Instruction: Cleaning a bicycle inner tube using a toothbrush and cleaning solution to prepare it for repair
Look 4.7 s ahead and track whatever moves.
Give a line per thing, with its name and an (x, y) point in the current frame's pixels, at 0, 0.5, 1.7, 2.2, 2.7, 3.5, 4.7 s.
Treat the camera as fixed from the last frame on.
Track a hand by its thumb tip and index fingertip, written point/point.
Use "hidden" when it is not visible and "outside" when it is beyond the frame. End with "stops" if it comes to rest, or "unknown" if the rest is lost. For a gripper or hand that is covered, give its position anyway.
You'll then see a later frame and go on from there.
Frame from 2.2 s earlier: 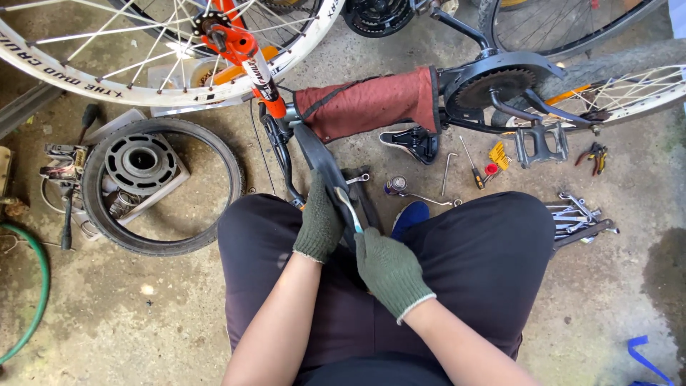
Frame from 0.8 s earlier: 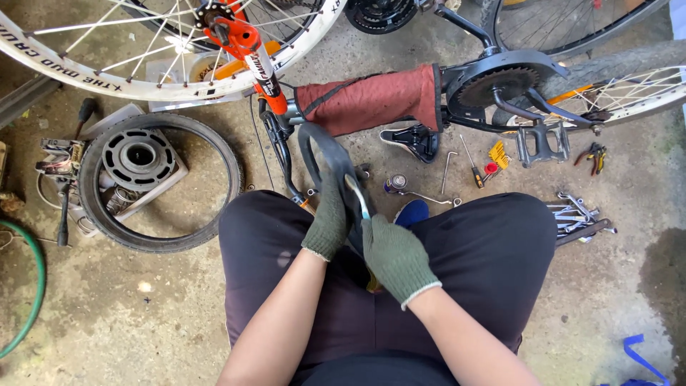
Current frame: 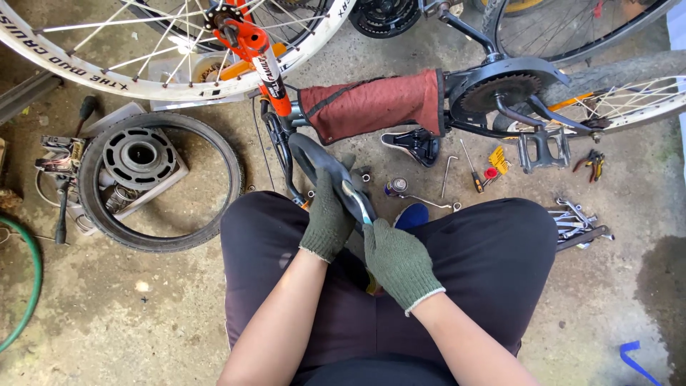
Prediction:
white and teal toothbrush: (361, 208) (361, 214) (358, 191) (363, 208) (353, 203) (349, 205) (361, 194)
left hand: (319, 169)/(344, 168) (320, 162)/(331, 165) (327, 172)/(352, 165) (327, 172)/(351, 161) (313, 165)/(347, 170) (303, 171)/(336, 162) (334, 178)/(361, 176)
right hand: (368, 228)/(381, 236) (369, 238)/(382, 248) (362, 218)/(372, 224) (369, 234)/(382, 243) (359, 229)/(369, 232) (357, 227)/(371, 238) (365, 217)/(380, 227)

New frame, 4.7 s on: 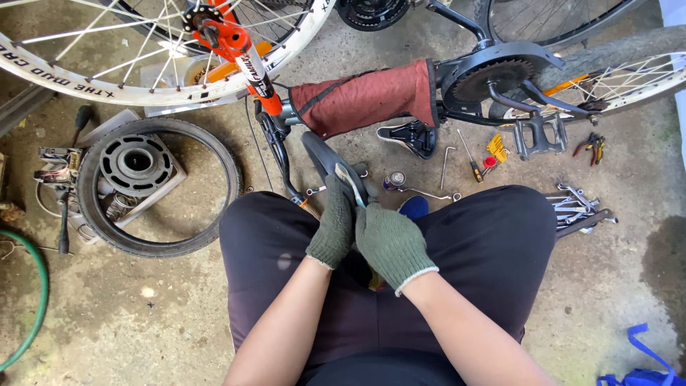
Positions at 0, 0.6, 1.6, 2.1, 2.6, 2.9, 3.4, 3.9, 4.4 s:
black bicycle inner tube: (336, 172) (328, 181) (333, 181) (331, 174) (335, 183) (324, 190) (323, 192) (330, 191) (325, 181)
white and teal toothbrush: (355, 190) (361, 212) (352, 192) (352, 206) (356, 191) (359, 217) (342, 204) (347, 197) (349, 209)
left hand: (327, 175)/(355, 171) (313, 172)/(324, 155) (319, 172)/(345, 161) (307, 173)/(349, 166) (341, 183)/(342, 167) (289, 170)/(318, 151) (294, 161)/(323, 149) (302, 161)/(335, 159) (305, 160)/(332, 149)
right hand: (360, 213)/(375, 223) (373, 243)/(375, 236) (367, 214)/(370, 207) (365, 230)/(374, 229) (337, 202)/(360, 200) (350, 237)/(358, 231) (352, 234)/(354, 224) (361, 223)/(361, 204) (364, 234)/(364, 215)

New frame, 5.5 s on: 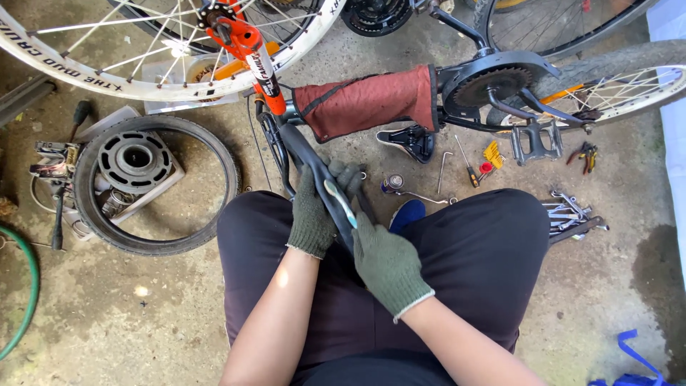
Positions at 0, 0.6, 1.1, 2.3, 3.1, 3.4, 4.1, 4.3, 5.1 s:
black bicycle inner tube: (323, 182) (339, 177) (334, 171) (337, 177) (330, 180) (323, 182) (329, 180) (337, 173) (337, 169)
white and teal toothbrush: (346, 208) (354, 186) (354, 194) (357, 197) (349, 199) (350, 225) (350, 214) (358, 207) (361, 191)
left hand: (305, 161)/(328, 158) (331, 174)/(342, 181) (325, 167)/(345, 169) (322, 167)/(346, 165) (318, 170)/(349, 169) (299, 165)/(322, 162) (312, 162)/(330, 157) (321, 162)/(347, 157) (342, 175)/(357, 164)
right hand: (348, 238)/(364, 220) (363, 209)/(375, 213) (364, 220)/(377, 223) (364, 222)/(377, 227) (357, 225)/(370, 230) (360, 248)/(372, 253) (359, 239)/(371, 245) (364, 233)/(379, 240) (368, 237)/(379, 243)

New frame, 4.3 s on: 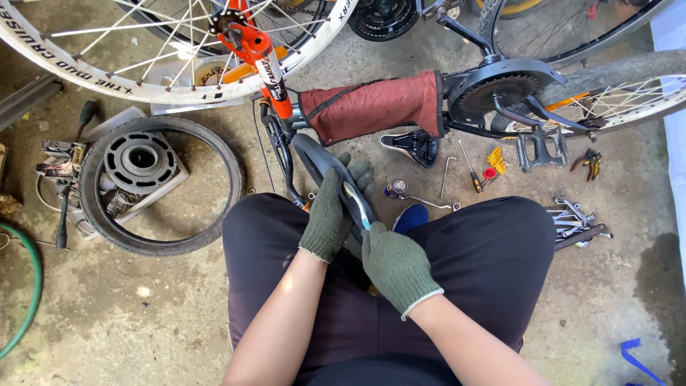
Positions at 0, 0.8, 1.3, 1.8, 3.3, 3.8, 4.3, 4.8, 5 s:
white and teal toothbrush: (360, 208) (363, 192) (359, 218) (357, 195) (353, 196) (353, 190) (355, 207) (354, 210) (353, 198)
left hand: (324, 162)/(350, 158) (344, 175)/(360, 165) (327, 168)/(340, 159) (351, 172)/(370, 173) (326, 167)/(340, 171) (329, 166)/(345, 161) (306, 166)/(329, 172) (309, 166)/(334, 167) (327, 163)/(340, 170)
right hand: (366, 234)/(380, 241) (370, 238)/(381, 244) (367, 244)/(378, 251) (365, 231)/(376, 235) (359, 221)/(372, 228) (359, 213)/(374, 226) (364, 227)/(375, 236) (366, 228)/(374, 228) (364, 217)/(374, 218)

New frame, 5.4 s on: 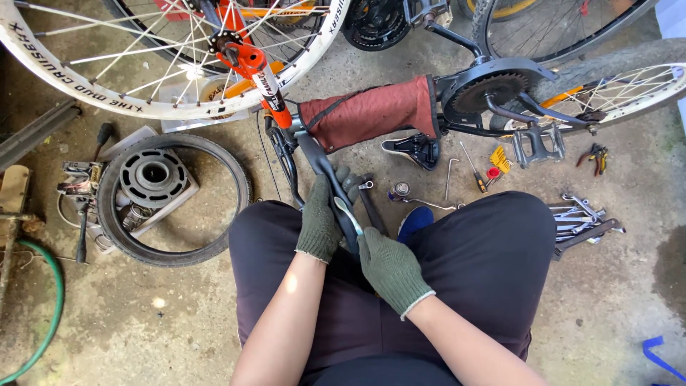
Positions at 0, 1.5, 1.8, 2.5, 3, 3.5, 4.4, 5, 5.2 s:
black bicycle inner tube: (333, 184) (336, 182) (327, 189) (334, 182) (343, 185) (339, 180) (345, 175) (352, 181) (343, 181)
white and teal toothbrush: (353, 220) (348, 202) (353, 227) (352, 208) (353, 184) (355, 205) (362, 181) (365, 180) (361, 199)
left hand: (321, 175)/(330, 168) (319, 173)/(342, 168) (293, 163)/(324, 161) (315, 173)/(337, 171) (332, 178)/(340, 177) (327, 176)/(333, 168) (354, 198)/(353, 185) (368, 203)/(359, 181) (359, 200)/(343, 173)
right hand: (362, 237)/(370, 240) (357, 220)/(368, 221) (365, 249)/(374, 251) (362, 231)/(373, 234) (361, 207)/(371, 211) (362, 225)/(374, 232) (376, 209)/(373, 196) (372, 212)/(375, 206) (371, 228)/(373, 220)

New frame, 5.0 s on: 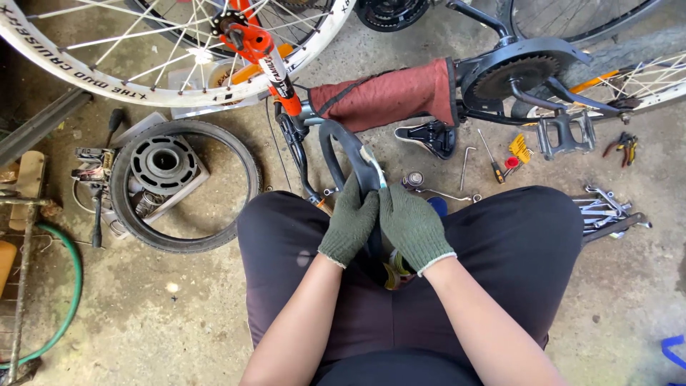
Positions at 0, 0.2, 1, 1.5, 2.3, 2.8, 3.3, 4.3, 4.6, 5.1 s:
black bicycle inner tube: (364, 172) (355, 171) (355, 170) (349, 181) (339, 173) (349, 170) (345, 172) (356, 173) (349, 175) (355, 172)
white and teal toothbrush: (378, 170) (374, 189) (373, 182) (368, 194) (364, 199) (360, 179) (365, 197) (368, 168) (367, 207) (362, 181)
left hand: (381, 195)/(372, 171) (372, 192)/(355, 163) (369, 201)/(354, 165) (332, 170)/(346, 167) (308, 155)/(336, 147) (341, 166)/(363, 167) (327, 159)/(350, 157) (344, 156)/(355, 158) (338, 160)/(345, 158) (331, 180)/(349, 171)
right hand: (385, 203)/(388, 197) (383, 220)/(386, 212) (386, 217)/(384, 202) (380, 220)/(382, 214) (375, 220)/(388, 225) (370, 200)/(384, 209) (376, 218)/(389, 226) (374, 193)/(389, 200) (375, 230)/(388, 239) (369, 207)/(380, 212)

